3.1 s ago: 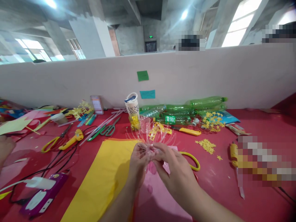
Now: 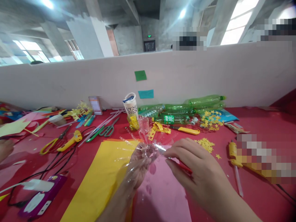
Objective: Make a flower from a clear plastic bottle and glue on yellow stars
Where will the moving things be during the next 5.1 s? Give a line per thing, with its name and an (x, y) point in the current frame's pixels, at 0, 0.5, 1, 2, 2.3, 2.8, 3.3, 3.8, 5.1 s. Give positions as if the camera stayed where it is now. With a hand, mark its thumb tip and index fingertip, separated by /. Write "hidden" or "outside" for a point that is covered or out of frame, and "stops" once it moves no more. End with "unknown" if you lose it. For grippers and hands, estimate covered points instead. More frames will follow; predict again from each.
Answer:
right hand: (171, 158)/(164, 159) (167, 160)/(162, 157) (163, 159)/(160, 163) (156, 160)/(152, 159) (158, 161)/(156, 165) (159, 161)/(158, 170) (161, 164)/(157, 168) (176, 164)/(170, 164) (170, 165)/(165, 168)

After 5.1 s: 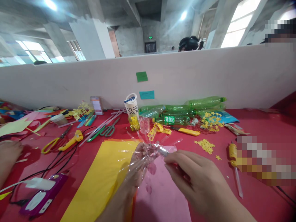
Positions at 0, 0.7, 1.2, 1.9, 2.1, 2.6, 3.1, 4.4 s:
right hand: (171, 165)/(166, 168) (164, 159)/(159, 157) (165, 160)/(159, 158) (166, 161)/(162, 166) (166, 161)/(161, 168) (166, 163)/(160, 164) (169, 165)/(159, 158) (178, 157)/(173, 155)

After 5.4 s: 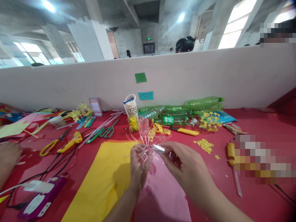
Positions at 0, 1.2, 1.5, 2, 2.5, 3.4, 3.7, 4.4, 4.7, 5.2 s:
left hand: (152, 153)/(144, 150) (148, 152)/(140, 148) (147, 152)/(139, 148) (146, 152)/(139, 148) (147, 152)/(139, 148) (149, 154)/(141, 149) (153, 154)/(144, 149) (154, 155)/(147, 148) (153, 156)/(150, 147) (150, 152)/(149, 146)
right hand: (165, 155)/(161, 150) (156, 162)/(153, 158) (155, 162)/(152, 159) (155, 164)/(150, 166) (157, 162)/(153, 164) (168, 157)/(167, 156) (170, 158)/(167, 158) (179, 152)/(177, 155) (185, 146)/(181, 148) (176, 150)/(172, 154)

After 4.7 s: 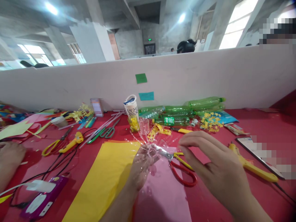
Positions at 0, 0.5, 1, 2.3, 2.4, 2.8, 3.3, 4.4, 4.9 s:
left hand: (154, 157)/(150, 148) (150, 152)/(150, 146) (150, 151)/(152, 146) (148, 152)/(151, 148) (148, 153)/(151, 148) (149, 152)/(152, 148) (149, 151)/(150, 149) (149, 153)/(150, 151) (147, 153)/(149, 147)
right hand: (185, 147)/(181, 149) (176, 151)/(172, 154) (166, 157)/(160, 152) (164, 156)/(158, 152) (164, 155)/(159, 155) (163, 159)/(158, 161) (162, 165)/(155, 164) (161, 166)/(156, 160) (168, 170)/(164, 159)

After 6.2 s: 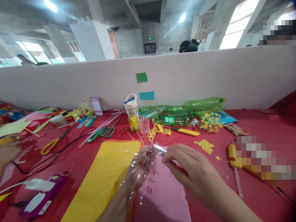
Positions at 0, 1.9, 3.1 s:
clear plastic bottle flower: (149, 154) (151, 156) (145, 145)
left hand: (147, 152)/(152, 148) (149, 153)/(152, 150) (143, 149)/(145, 143)
right hand: (167, 161)/(166, 168) (174, 158)/(170, 161) (188, 162)/(183, 159)

